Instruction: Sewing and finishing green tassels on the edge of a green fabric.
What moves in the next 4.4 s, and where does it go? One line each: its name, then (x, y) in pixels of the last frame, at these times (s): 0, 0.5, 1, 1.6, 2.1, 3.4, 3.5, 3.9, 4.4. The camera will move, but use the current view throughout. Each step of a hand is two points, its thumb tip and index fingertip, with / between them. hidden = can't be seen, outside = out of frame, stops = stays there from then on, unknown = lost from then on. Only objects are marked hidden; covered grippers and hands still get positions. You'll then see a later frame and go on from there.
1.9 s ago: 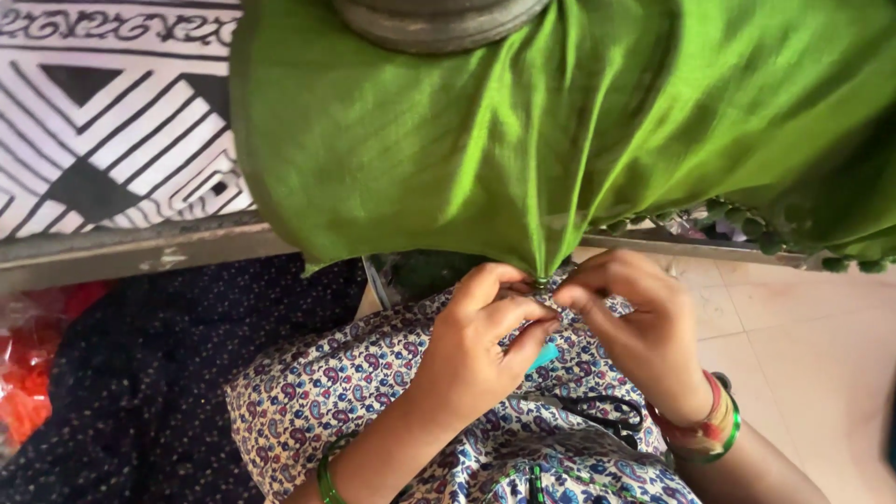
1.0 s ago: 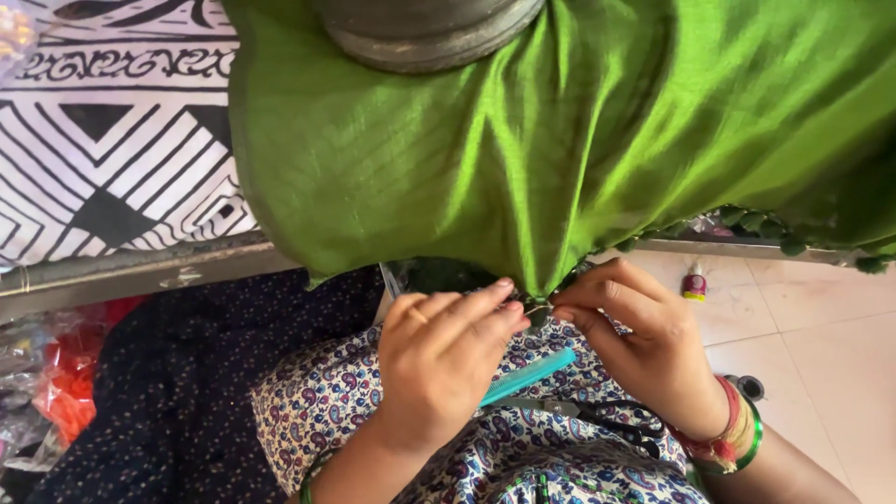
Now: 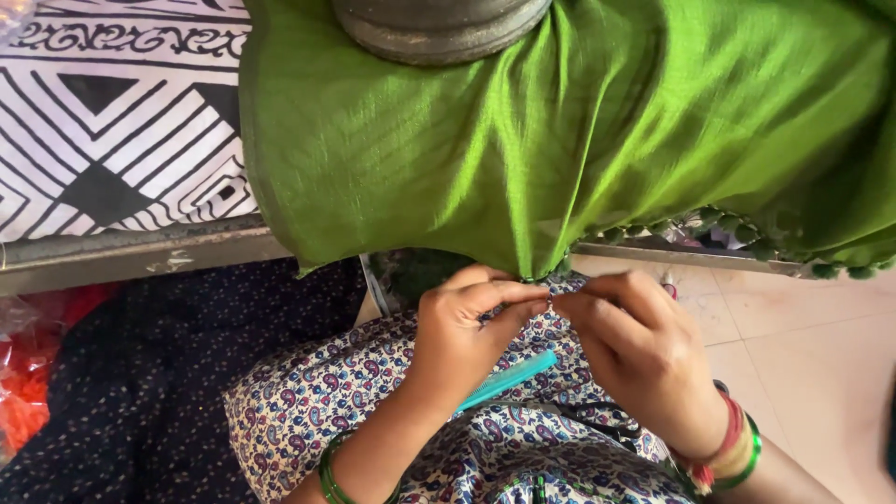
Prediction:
green fabric with tassels: (560, 140) (568, 133) (563, 142) (581, 150) (568, 151) (563, 134) (571, 123) (589, 99) (609, 78)
black-handled scissors: (588, 414) (588, 414) (588, 414) (588, 414) (588, 414) (672, 415) (668, 398) (650, 362) (705, 331)
left hand: (539, 306)/(539, 290) (523, 294)/(523, 289) (526, 305)/(516, 295) (536, 294)/(526, 297) (518, 313)/(515, 310) (488, 264)/(485, 267) (489, 262)/(485, 265) (489, 258)/(487, 262) (529, 232)/(534, 232)
right hand: (572, 316)/(558, 300) (544, 287)/(545, 271) (548, 294)/(538, 279) (599, 300)/(603, 297) (571, 311)/(574, 307) (684, 481)/(685, 461) (684, 463)/(689, 438) (658, 413)/(667, 397) (710, 402)/(740, 351)

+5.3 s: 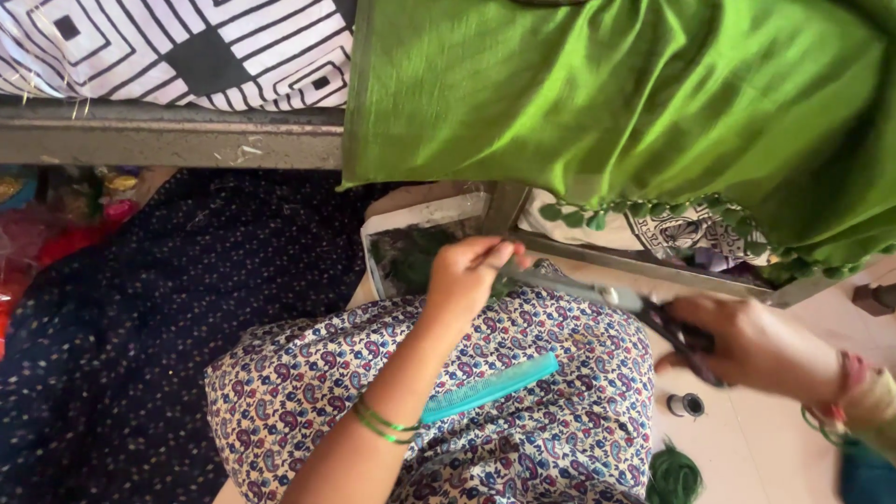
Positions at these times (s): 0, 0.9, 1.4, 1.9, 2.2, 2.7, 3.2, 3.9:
green fabric with tassels: (623, 101) (623, 101) (588, 128) (602, 130) (606, 131) (600, 131) (623, 109) (621, 123)
black-handled scissors: (644, 308) (596, 420) stops
dark green thread bundle with needle: hidden (456, 337) (554, 267) (558, 266) (564, 264) (571, 252) (590, 252) (587, 247)
left hand: (506, 253)/(521, 252) (399, 333)/(409, 322) (539, 216)/(548, 219) (548, 251)/(553, 246) (554, 248)/(559, 249) (563, 247)/(561, 259) (586, 229)/(597, 258) (572, 236)/(589, 254)
right hand: (660, 362)/(660, 329) (520, 318)/(513, 312) (582, 264)/(597, 246) (571, 269)/(560, 264) (570, 261)/(564, 258) (651, 233)/(665, 220) (621, 221)/(634, 229) (641, 208)/(654, 214)

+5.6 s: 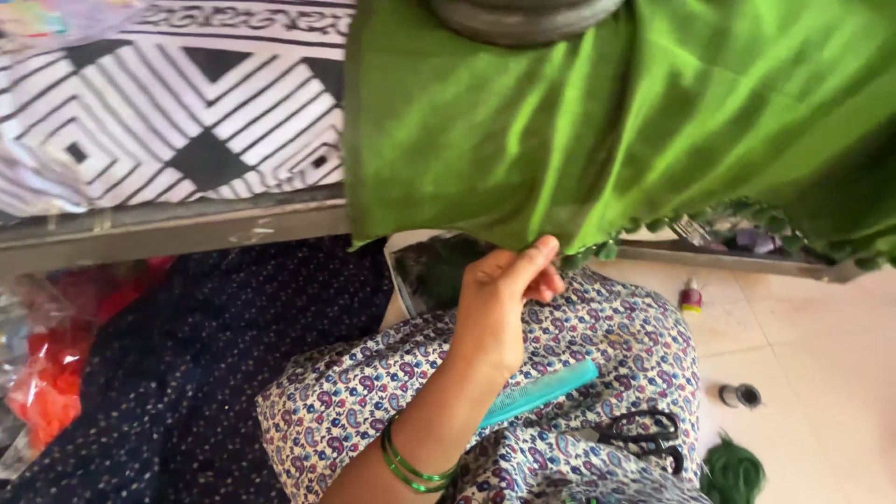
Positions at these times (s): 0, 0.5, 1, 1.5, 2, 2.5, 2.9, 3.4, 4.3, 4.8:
green fabric with tassels: (609, 126) (589, 131) (594, 128) (594, 128) (599, 119) (583, 129) (584, 126) (596, 126) (619, 119) (610, 119)
dark green thread bundle with needle: hidden hidden hidden (784, 295) (535, 315) (555, 291) (553, 284) (553, 329) (582, 291) (710, 162)
left hand: (544, 247)/(554, 273) (509, 241)/(530, 262) (586, 281)/(590, 287) (541, 364)/(536, 369) (548, 260)/(547, 262) (544, 277)/(547, 275) (543, 266)/(563, 279) (570, 278)/(577, 289) (568, 249)/(600, 259) (553, 241)/(582, 252)

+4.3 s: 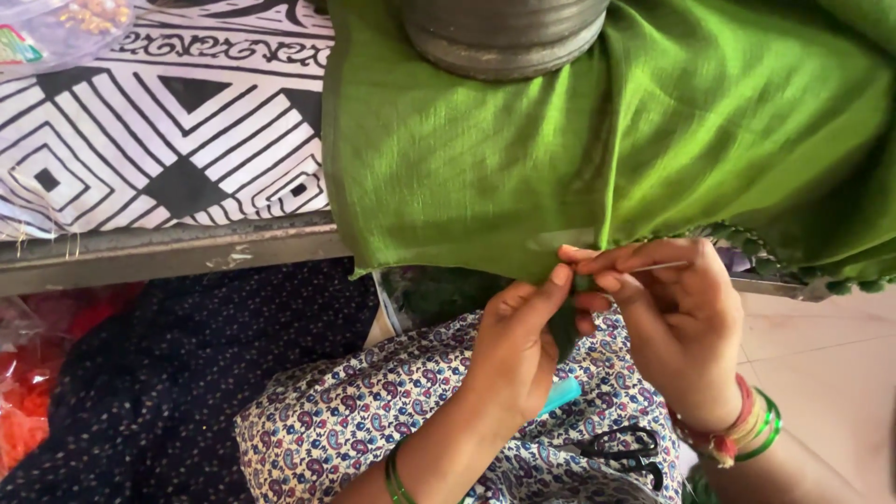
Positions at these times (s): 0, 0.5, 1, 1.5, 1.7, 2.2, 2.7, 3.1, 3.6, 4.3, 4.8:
green fabric with tassels: (602, 154) (594, 153) (598, 180) (578, 165) (580, 162) (580, 161) (589, 156) (589, 150) (605, 153) stops
turquoise comb: (557, 395) (557, 395) (557, 395) (557, 395) (557, 395) (557, 395) (493, 427) (606, 348) (655, 368) (641, 321) (625, 331)
dark green thread bundle with needle: (567, 315) (685, 197) (715, 375) (537, 322) (538, 313) (550, 319) (536, 304) (535, 305) (521, 326) (498, 358) (530, 311)
left hand: (554, 274)/(584, 284) (539, 266)/(567, 277) (562, 327)/(570, 313) (536, 307)/(553, 314) (532, 311)/(543, 308) (548, 285)/(553, 282) (549, 273)/(559, 283) (548, 276)/(554, 290) (553, 279)/(556, 295) (550, 282)/(545, 305) (547, 287)/(548, 306)

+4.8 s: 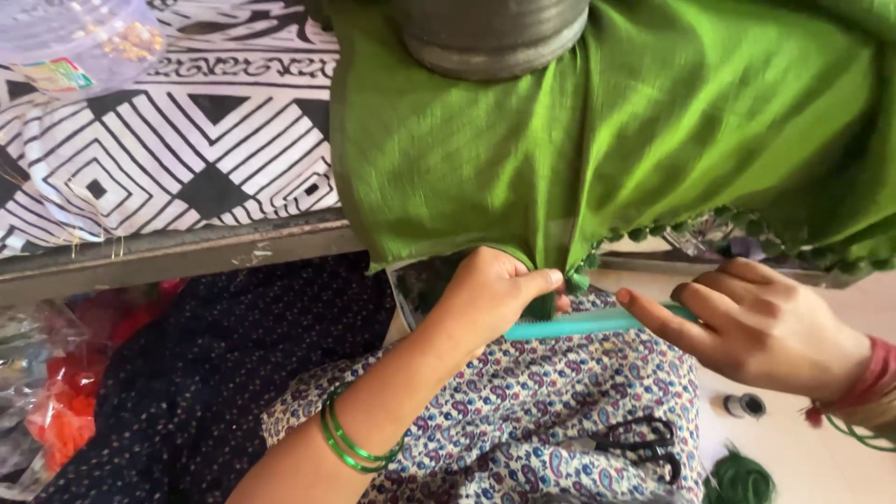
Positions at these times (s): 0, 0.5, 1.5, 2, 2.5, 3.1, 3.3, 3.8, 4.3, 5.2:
green fabric with tassels: (602, 151) (604, 162) (595, 157) (586, 161) (590, 159) (575, 169) (579, 168) (572, 169) (585, 165) (574, 174)
turquoise comb: (630, 321) (791, 350) (672, 296) (641, 298) (627, 316) (562, 367) stops
dark green thread bundle with needle: (540, 307) (541, 330) (532, 350) (528, 359) (530, 317) (532, 313) (543, 339) (547, 320) (548, 341) (547, 355)
left hand: (557, 283)/(558, 302) (553, 294)/(563, 298) (551, 280)/(556, 299) (546, 290)/(544, 311) (544, 287)/(546, 309) (536, 327)/(550, 329) (546, 342)/(555, 342) (500, 280)/(522, 285) (525, 287)/(538, 310) (518, 285)/(534, 300)
right hand: (691, 330)/(635, 308) (668, 325)/(686, 312) (658, 326)/(619, 286) (635, 317)/(587, 296) (633, 341)/(582, 318) (599, 316)/(579, 306) (562, 285)/(533, 281) (556, 315)/(535, 323) (563, 312)/(540, 320) (547, 420)/(531, 389)

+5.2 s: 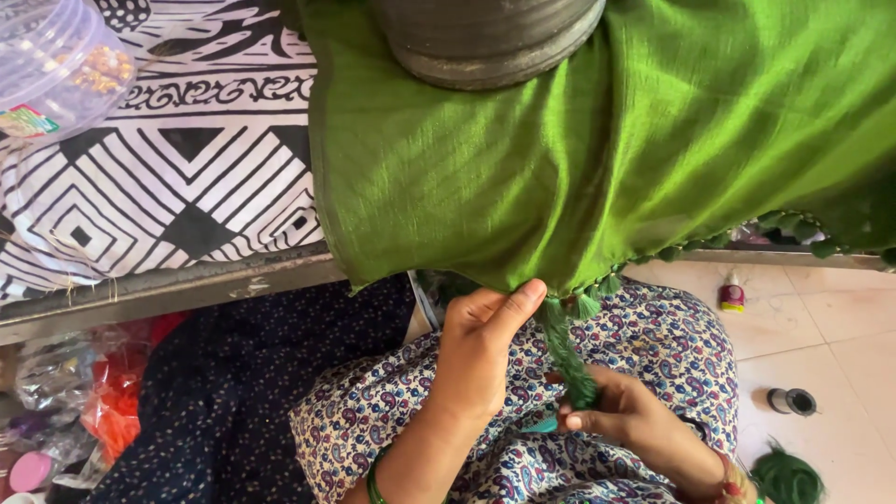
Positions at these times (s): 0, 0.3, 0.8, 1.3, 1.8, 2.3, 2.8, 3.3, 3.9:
dark green thread bundle with needle: (568, 358) (595, 351) outside (762, 372) (683, 356) (679, 357) (579, 340) (585, 329) hidden
left hand: (532, 290)/(550, 306) (533, 290)/(555, 305) (537, 290)/(555, 304) (563, 307)/(565, 290) (573, 312)/(576, 300) (563, 319)/(564, 309) (562, 332)/(562, 318) (563, 329)/(559, 320) (558, 312)/(561, 328)
right hand: (570, 423)/(553, 388) (643, 396)/(628, 383) (838, 371)/(836, 353) (820, 358)/(824, 333) (712, 341)/(743, 296) (712, 350)/(733, 317) (589, 322)/(578, 315) (587, 326)/(579, 314) (648, 318)/(670, 304)

